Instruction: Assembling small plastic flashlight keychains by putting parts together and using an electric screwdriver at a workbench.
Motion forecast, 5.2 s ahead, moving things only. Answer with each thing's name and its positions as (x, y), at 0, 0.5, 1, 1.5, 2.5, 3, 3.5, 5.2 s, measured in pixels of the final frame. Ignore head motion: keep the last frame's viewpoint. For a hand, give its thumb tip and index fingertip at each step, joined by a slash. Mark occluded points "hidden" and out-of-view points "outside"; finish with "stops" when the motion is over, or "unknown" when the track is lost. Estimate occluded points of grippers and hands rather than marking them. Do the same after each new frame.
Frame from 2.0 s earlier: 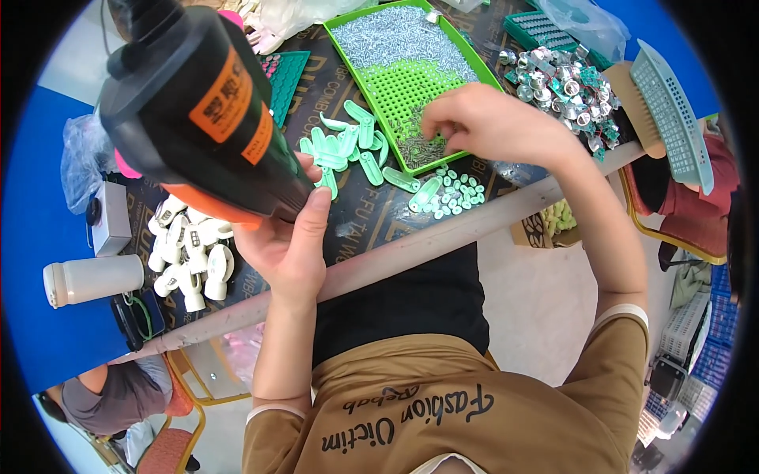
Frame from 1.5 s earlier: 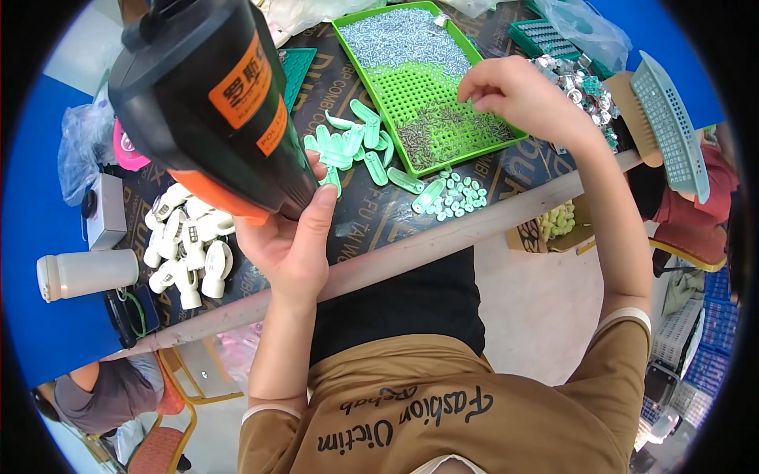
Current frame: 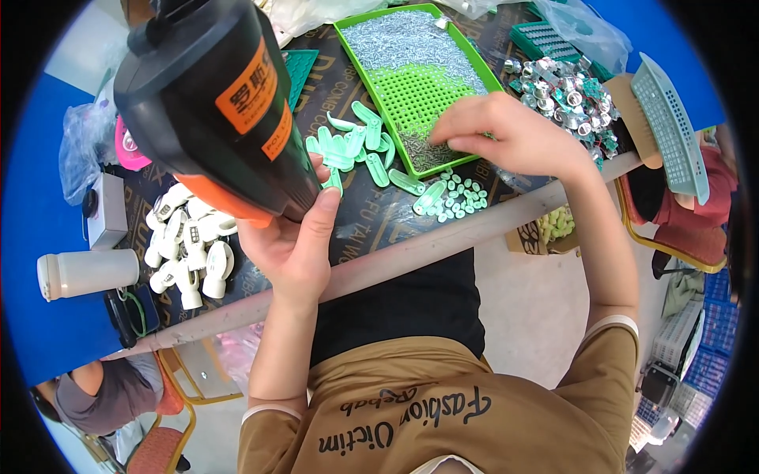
black and orange electric screwdriver: (222, 118) (220, 120) (217, 118) (247, 129) (261, 123) (267, 120) (256, 126) (328, 108)
green perforated screw tray: (419, 83) (419, 83) (419, 83) (419, 83) (422, 82) (427, 84) (425, 84) (437, 90)
left hand: (332, 192)/(279, 150) (335, 192)/(294, 154) (337, 189)/(296, 152) (337, 191)/(289, 149) unknown
right hand: (458, 146)/(431, 131) (444, 152)/(420, 139) (445, 150)/(428, 138) (440, 166)/(428, 156) (465, 160)/(456, 153) (450, 170)/(438, 159) (468, 173)/(459, 165) (493, 148)/(482, 132)

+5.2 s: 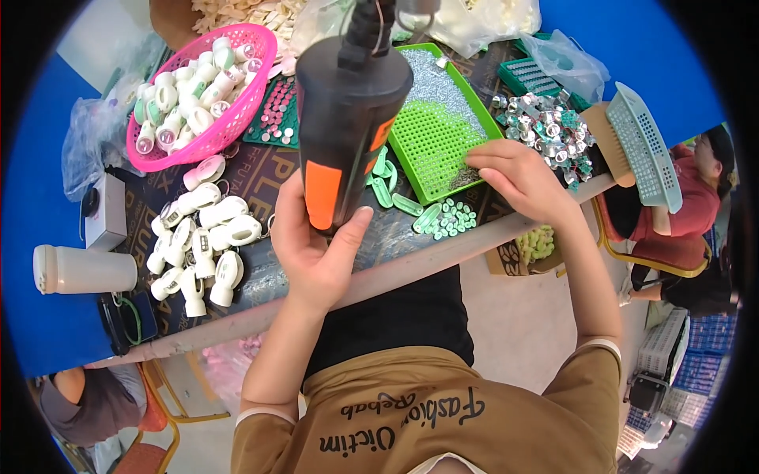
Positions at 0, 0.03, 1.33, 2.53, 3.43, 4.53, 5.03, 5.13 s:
black and orange electric screwdriver: (347, 133) (352, 134) (533, 161) (525, 209) (521, 194) stops
white flashlight keychain: (235, 233) (235, 233) (235, 233) (237, 203) (249, 227) (319, 253) (330, 257) (349, 265)
mint green battery cover: hidden hidden (321, 250) (321, 250) (339, 231) (374, 282) (383, 283) (385, 288)
left hand: (365, 213)/(328, 166) (366, 213)/(329, 167) (279, 306)/(275, 306) (253, 210)/(232, 190) (260, 241)/(244, 200) (298, 266)/(310, 230) (323, 275)/(324, 230) (346, 281)/(347, 233)
right hand: (483, 174)/(474, 161) (481, 172)/(472, 158) (510, 164)/(508, 103) (464, 244)/(475, 167) (336, 240)/(334, 222) (390, 292)/(378, 279) (393, 290)/(387, 279) (394, 292)/(389, 281)

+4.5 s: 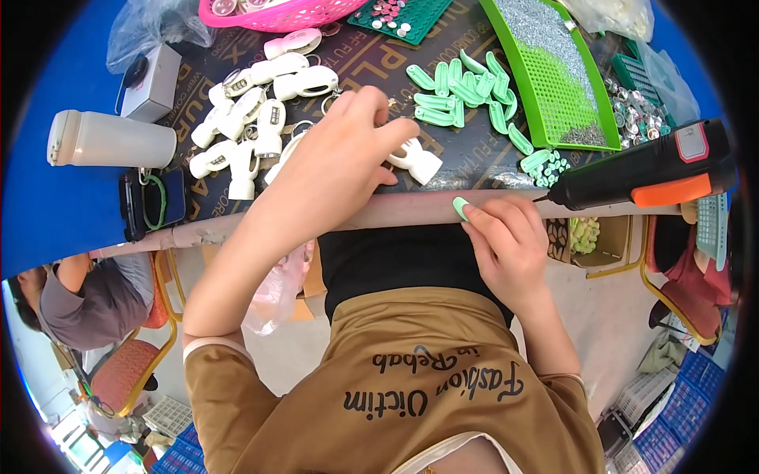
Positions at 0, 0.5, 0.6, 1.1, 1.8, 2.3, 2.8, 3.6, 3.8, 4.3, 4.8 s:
black and orange electric screwdriver: (646, 169) (646, 169) (646, 169) (646, 169) (646, 169) (646, 169) (658, 239) (627, 43) (618, 40) (618, 42) (648, 76)
white flashlight keychain: (412, 159) (422, 168) (442, 181) (444, 180) (451, 180) (457, 179) (455, 183) (454, 184) (452, 184) (454, 184) (461, 182)
mint green battery cover: (461, 209) (474, 212) (478, 217) (440, 192) (441, 184) (450, 180) (442, 187) (440, 188) (438, 188) (441, 188) (452, 184)
left hand: (381, 169)/(410, 131) (407, 186)/(426, 136) (432, 198)/(453, 146) (429, 205)/(443, 161) (427, 204)/(448, 163) (445, 208)/(441, 183) (438, 210)/(444, 188) (435, 212)/(439, 194) (434, 211)/(435, 193) (435, 210)/(436, 192) (444, 209)/(448, 188)
right hand: (470, 226)/(467, 207) (476, 224)/(480, 208) (479, 226)/(486, 211) (468, 207)/(452, 186) (456, 201)/(439, 185) (613, 310)/(604, 301) (605, 277)/(621, 181) (617, 8)/(601, 5) (601, 3)/(586, 8) outside/(584, 16) unknown

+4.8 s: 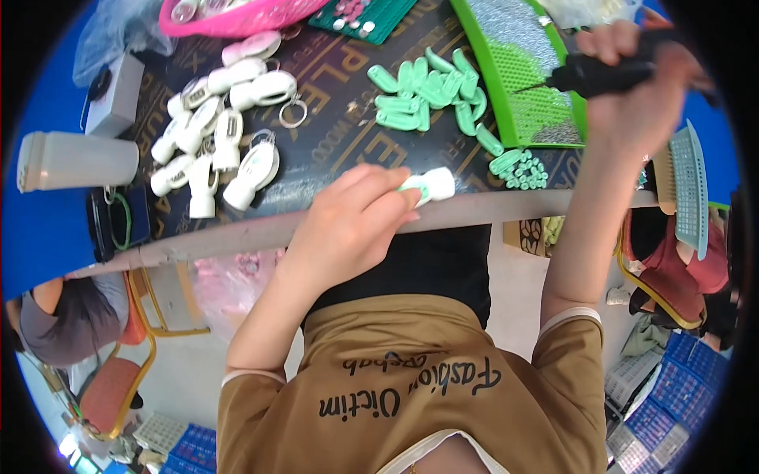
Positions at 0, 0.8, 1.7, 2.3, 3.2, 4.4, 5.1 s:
black and orange electric screwdriver: (623, 69) (584, 184) (559, 185) (598, 76) (604, 93) stops
white flashlight keychain: (422, 188) (424, 188) (425, 187) (416, 185) (442, 229) hidden hidden
white flashlight keychain: (263, 90) (263, 90) (263, 90) (263, 90) (263, 90) (257, 94) (329, 91)
mint green battery cover: (413, 191) (416, 191) (416, 188) (400, 194) (424, 240) hidden hidden
mint green battery cover: (397, 120) (397, 120) (397, 120) (397, 120) (397, 120) (397, 120) (381, 107)
left hand: (407, 216)/(408, 195) (408, 214)/(415, 197) (407, 210)/(414, 195) (403, 211)/(399, 193) (448, 244)/(432, 197) (250, 85)/(252, 63) (315, 123)/(343, 89)
right hand: (685, 68)/(645, 23) (671, 361)/(590, 79) (664, 385)/(539, 68) (652, 137)/(619, 53) (462, 240)/(436, 201) (441, 218)/(436, 202) (395, 141)/(383, 119)

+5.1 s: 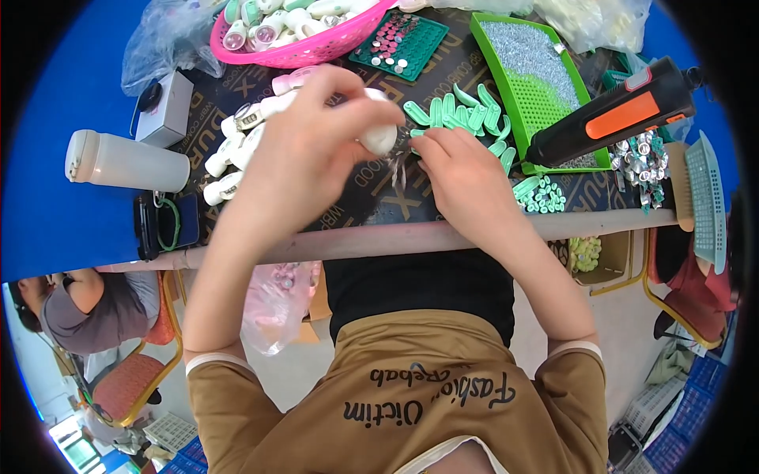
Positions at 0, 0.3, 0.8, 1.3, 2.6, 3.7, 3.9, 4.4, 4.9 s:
black and orange electric screwdriver: (611, 116) (611, 116) (611, 116) (611, 116) (611, 116) (621, 76) (615, 77) (613, 77) (636, 137)
white flashlight keychain: (374, 122) (366, 157) (415, 202) (436, 210) (443, 213) (437, 213) (434, 213) (436, 214) (442, 211)
mint green battery cover: (417, 136) (435, 166) (464, 219) (437, 225) (433, 215) (428, 216) (426, 215) (427, 215) (432, 213)
left hand: (361, 149)/(385, 121) (340, 188)/(344, 154) (399, 221)/(415, 180) (426, 230)/(427, 196) (429, 237)/(433, 215) (424, 239)/(427, 218) (421, 238)/(425, 219) (421, 240)/(423, 221) (431, 236)/(433, 215)
right hand: (431, 168)/(419, 147) (429, 162)/(424, 150) (473, 229)/(477, 220) (470, 235)/(458, 218) (596, 181)/(641, 163) (674, 101)/(643, 64) (649, 60)/(604, 45) (640, 62)/(602, 45) unknown

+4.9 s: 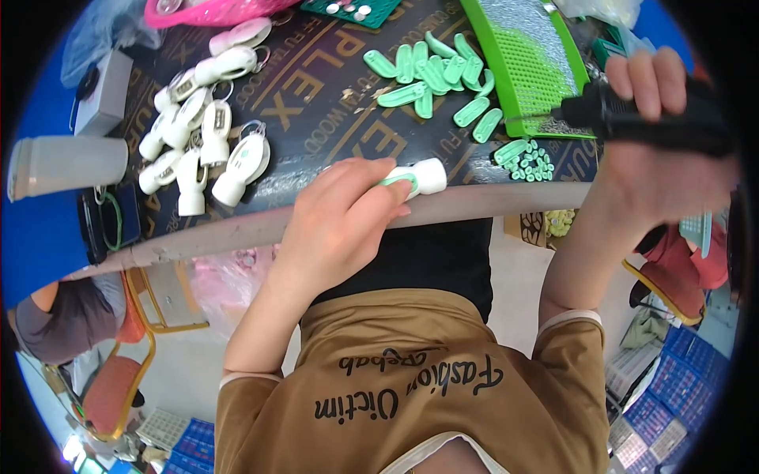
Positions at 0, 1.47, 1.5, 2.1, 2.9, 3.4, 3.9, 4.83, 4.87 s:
black and orange electric screwdriver: (652, 116) (578, 150) (580, 156) (601, 55) (629, 90) stops
white flashlight keychain: (413, 180) (415, 180) (415, 180) (410, 176) (441, 191) (443, 195) (429, 219) (420, 211) (412, 201)
mint green battery cover: (401, 184) (403, 179) (404, 179) (393, 185) (409, 197) hidden hidden hidden hidden
left hand: (399, 209)/(402, 186) (405, 207)/(405, 187) (404, 207)/(405, 187) (401, 203)/(395, 170) (433, 220)/(423, 171) (391, 169)/(445, 185) (425, 229)/(448, 189) (420, 226)/(430, 181) (415, 218)/(422, 165)

